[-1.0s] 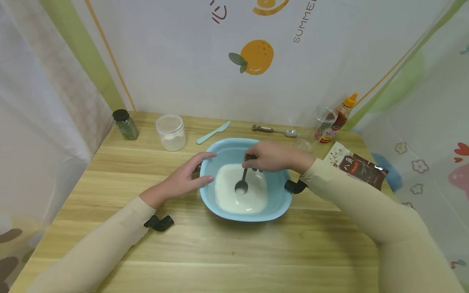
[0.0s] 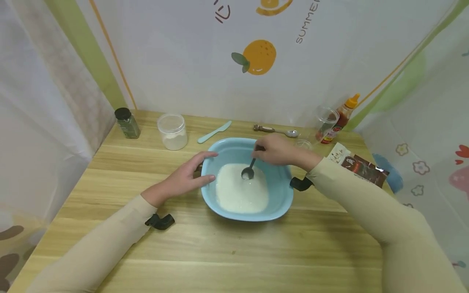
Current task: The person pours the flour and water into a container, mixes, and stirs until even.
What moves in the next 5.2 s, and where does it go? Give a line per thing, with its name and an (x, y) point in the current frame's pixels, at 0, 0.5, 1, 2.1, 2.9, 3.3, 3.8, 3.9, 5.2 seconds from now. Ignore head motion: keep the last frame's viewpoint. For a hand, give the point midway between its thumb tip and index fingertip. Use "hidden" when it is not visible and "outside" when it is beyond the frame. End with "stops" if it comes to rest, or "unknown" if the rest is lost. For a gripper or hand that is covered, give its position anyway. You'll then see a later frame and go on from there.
dark brown spoon: (252, 164) (257, 166) (256, 164) (255, 175) (255, 182) (244, 159) (249, 166) (254, 160) (253, 168)
right hand: (252, 161) (255, 162) (253, 160) (253, 168) (252, 174) (247, 155) (252, 160) (255, 157) (249, 164)

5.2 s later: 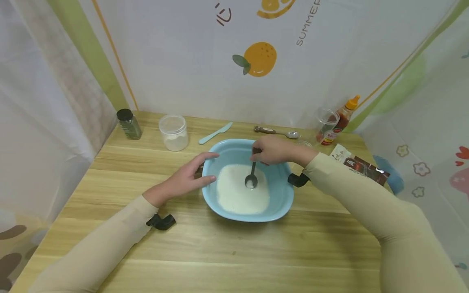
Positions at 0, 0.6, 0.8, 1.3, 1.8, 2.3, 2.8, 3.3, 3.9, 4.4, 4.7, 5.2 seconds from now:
dark brown spoon: (254, 168) (253, 167) (241, 175) (250, 180) (245, 177) (246, 177) (248, 172) (257, 163) (269, 164) (280, 165) (300, 162) (318, 167)
right hand: (250, 164) (250, 161) (243, 166) (251, 170) (248, 172) (247, 173) (249, 167) (258, 163) (270, 168) (286, 168) (308, 166) (323, 171)

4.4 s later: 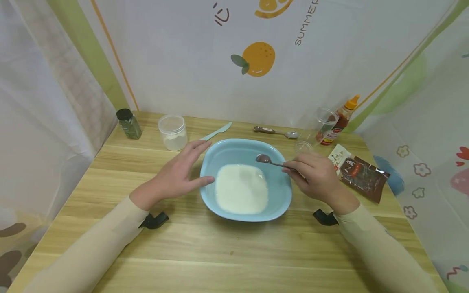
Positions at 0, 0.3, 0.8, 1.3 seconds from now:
dark brown spoon: (278, 165) (298, 161) (317, 167) hidden
right hand: (284, 168) (306, 166) (321, 171) unknown

